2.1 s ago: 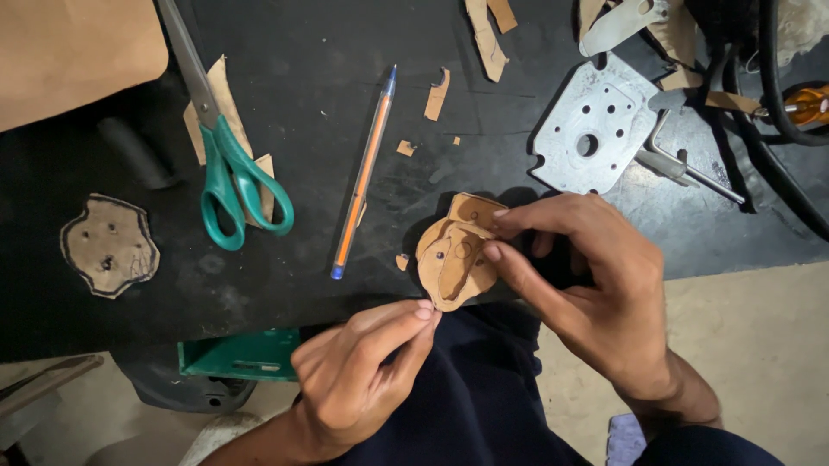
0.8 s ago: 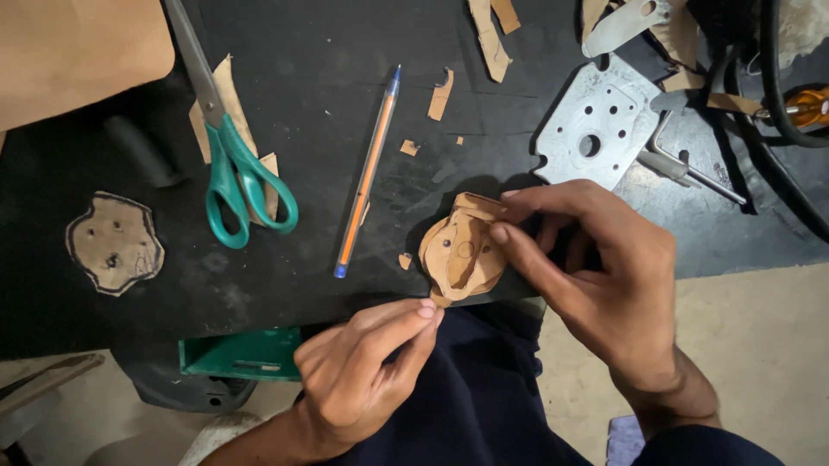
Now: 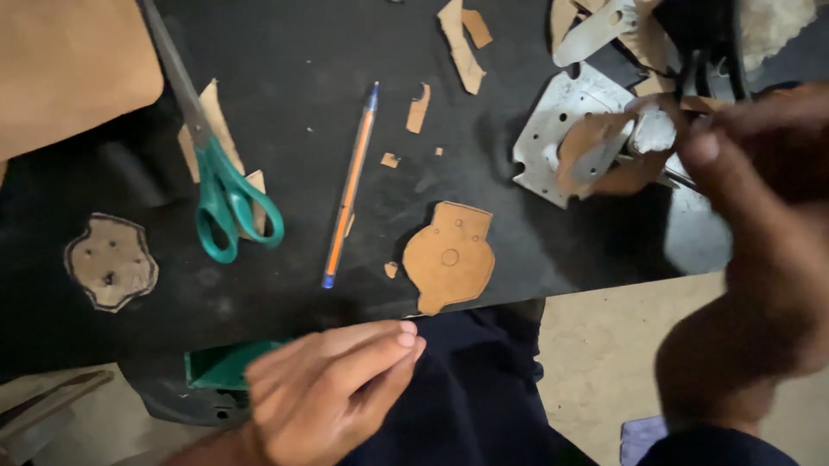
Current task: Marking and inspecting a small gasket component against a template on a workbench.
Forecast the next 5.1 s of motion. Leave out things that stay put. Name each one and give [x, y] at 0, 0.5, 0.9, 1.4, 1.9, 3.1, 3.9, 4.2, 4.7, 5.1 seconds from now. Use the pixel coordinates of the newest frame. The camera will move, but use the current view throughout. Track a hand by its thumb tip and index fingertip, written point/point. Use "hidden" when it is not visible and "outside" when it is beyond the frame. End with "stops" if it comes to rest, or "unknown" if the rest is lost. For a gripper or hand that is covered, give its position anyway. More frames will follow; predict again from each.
cut-out paper gasket with open centre: [617, 150] [579, 138] [595, 126] [595, 126] [601, 125] [582, 136] [462, 256] [447, 241] stops
solid brown paper gasket template: [449, 258] [449, 258] [449, 258] [449, 258] [449, 258] [463, 259] [432, 251] [432, 251] [435, 240] [434, 241]
left hand: [425, 342]/[411, 340] [484, 246]/[491, 223] [564, 261]/[563, 164] [565, 270]/[564, 171] [567, 264]/[570, 171] [513, 303]/[447, 227] [413, 335]/[400, 323] [421, 307]/[416, 298] [437, 308]/[427, 272] [436, 312]/[428, 277]
right hand: [691, 143]/[711, 126] [626, 105]/[659, 93] [630, 103]/[658, 91] [625, 105]/[658, 89] [635, 103]/[661, 92] [632, 111]/[658, 99] [507, 231]/[527, 224] [485, 222]/[501, 208] [481, 224]/[494, 209] [479, 228]/[473, 212]

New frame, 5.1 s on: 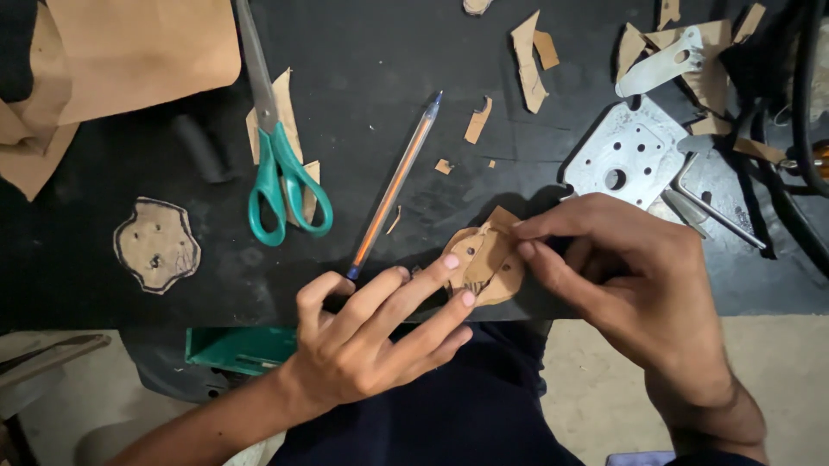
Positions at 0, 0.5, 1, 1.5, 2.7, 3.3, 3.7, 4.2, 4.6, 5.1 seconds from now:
cut-out paper gasket with open centre: [487, 261] [484, 267] [485, 268] [647, 213] [729, 52] [628, 131] [561, 184] [590, 129] [592, 122] [469, 249]
solid brown paper gasket template: [482, 259] [479, 261] [480, 263] [483, 272] [482, 264] [472, 272] [460, 261] stops
left hand: [470, 327]/[467, 292] [471, 321]/[467, 294] [481, 326]/[471, 291] [449, 321]/[438, 311] [406, 307]/[389, 300] [513, 310]/[440, 256] [499, 318]/[414, 255] [477, 311]/[406, 260] [454, 315]/[393, 282] [459, 322]/[403, 294]
right hand: [524, 251]/[519, 235] [516, 257]/[513, 246] [520, 257]/[512, 244] [733, 224]/[731, 174] outside/[827, 30] unknown

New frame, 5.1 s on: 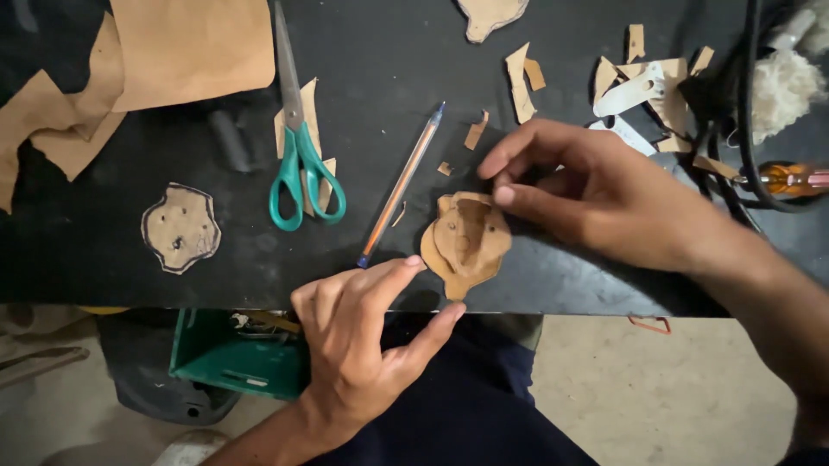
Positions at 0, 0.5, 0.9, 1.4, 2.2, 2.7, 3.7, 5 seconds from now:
cut-out paper gasket with open centre: [471, 232] [465, 241] [465, 242] [462, 242] [460, 250] [461, 237] [464, 254] [733, 15]
left hand: [460, 301]/[412, 269] [456, 295]/[413, 268] [477, 304]/[462, 279] [476, 303]/[460, 276] [476, 305]/[436, 271] [477, 303]/[437, 271] [473, 303]/[446, 274] [179, 207]/[161, 198]
right hand: [497, 198]/[483, 186] [482, 207]/[479, 193] [484, 218]/[480, 197] [478, 218]/[483, 193] [476, 219]/[480, 204] [480, 207]/[487, 188] [478, 232]/[483, 210] outside

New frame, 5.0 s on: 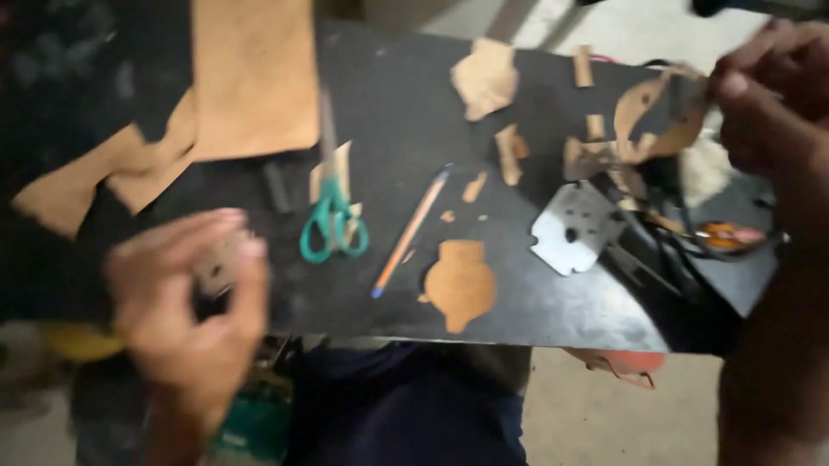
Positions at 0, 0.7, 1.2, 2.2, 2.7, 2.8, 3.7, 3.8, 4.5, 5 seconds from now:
cut-out paper gasket with open centre: [663, 114] [502, 182] stops
thin metal reed valve strip: [596, 162] [596, 162] [572, 174] [458, 292] [455, 283] [454, 283] [450, 279] stops
large brown gasket paper sheet: [253, 78] [185, 52] [183, 96] [180, 164] stops
left hand: [246, 235]/[236, 227] [156, 138]/[186, 122] unknown
right hand: [705, 95]/[717, 76] [668, 91]/[665, 49] [620, 183]/[597, 150] [461, 276]/[446, 268] [460, 273]/[451, 255] [462, 273]/[453, 254] [471, 353]/[455, 295] [471, 355]/[455, 296] [472, 352]/[451, 305] [470, 345]/[455, 308]

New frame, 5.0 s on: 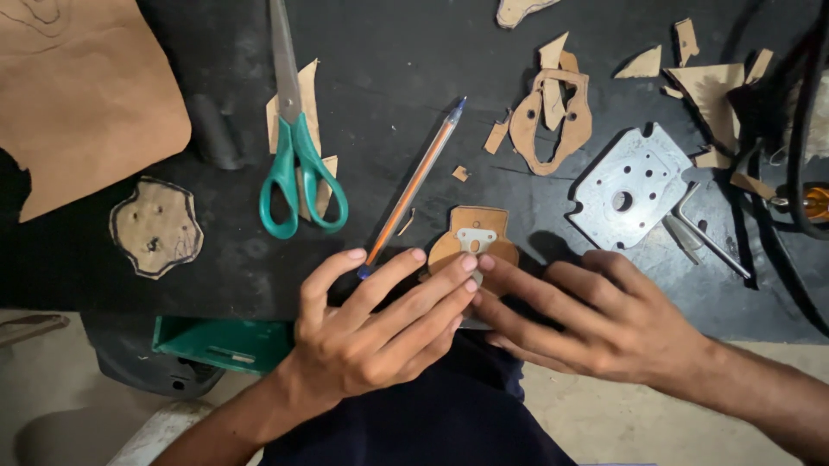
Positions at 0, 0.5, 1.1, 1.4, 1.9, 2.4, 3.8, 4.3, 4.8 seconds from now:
cut-out paper gasket with open centre: [551, 120] [551, 120] [551, 120] [551, 120] [551, 120] [551, 120] [503, 264] [487, 261] [635, 175]
solid brown paper gasket template: [474, 258] [474, 258] [474, 258] [474, 258] [474, 258] [474, 258] [474, 258] [474, 258] [484, 242]
thin metal reed valve strip: [474, 252] [474, 240] [473, 236] [471, 239] [474, 239] [471, 280] [675, 41] stops
left hand: [457, 308]/[471, 280] [461, 310]/[468, 264] [461, 309]/[469, 262] [462, 312]/[460, 266] [459, 310]/[450, 264] [452, 325]/[444, 273] [465, 320]/[452, 279] [483, 319]/[458, 281] [504, 289]/[487, 253]
right hand: [494, 333]/[479, 291] [485, 341]/[473, 272] [485, 341]/[471, 271] [483, 341]/[467, 269] [485, 340]/[471, 270] [463, 336]/[460, 279] [541, 268]/[544, 221] [512, 257]/[518, 240] [732, 139]/[775, 93]

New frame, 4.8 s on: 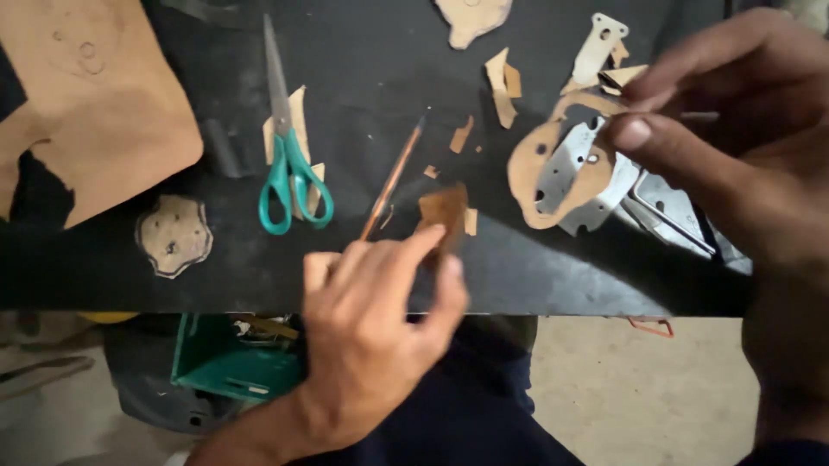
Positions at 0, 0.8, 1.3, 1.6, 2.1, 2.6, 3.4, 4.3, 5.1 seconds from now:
cut-out paper gasket with open centre: [563, 160] [446, 252] [443, 250] [448, 256] [451, 249] [448, 246] [465, 269] [448, 250] [447, 248]
solid brown paper gasket template: [443, 230] [442, 257] [443, 252] stops
left hand: [453, 263]/[434, 231] [424, 305]/[419, 313] [442, 302]/[417, 287] [458, 306]/[426, 276] [425, 280]/[410, 279] [436, 305]/[425, 299] [434, 290]/[440, 295] [444, 282]/[428, 272] [449, 322]/[429, 325]
right hand: [625, 119]/[650, 78] [471, 243]/[472, 223] [476, 243]/[476, 226] [478, 247]/[478, 229] [491, 230]/[481, 224] [481, 228]/[484, 228] [475, 235]/[466, 231] [500, 250]/[460, 214] [459, 234]/[448, 210]

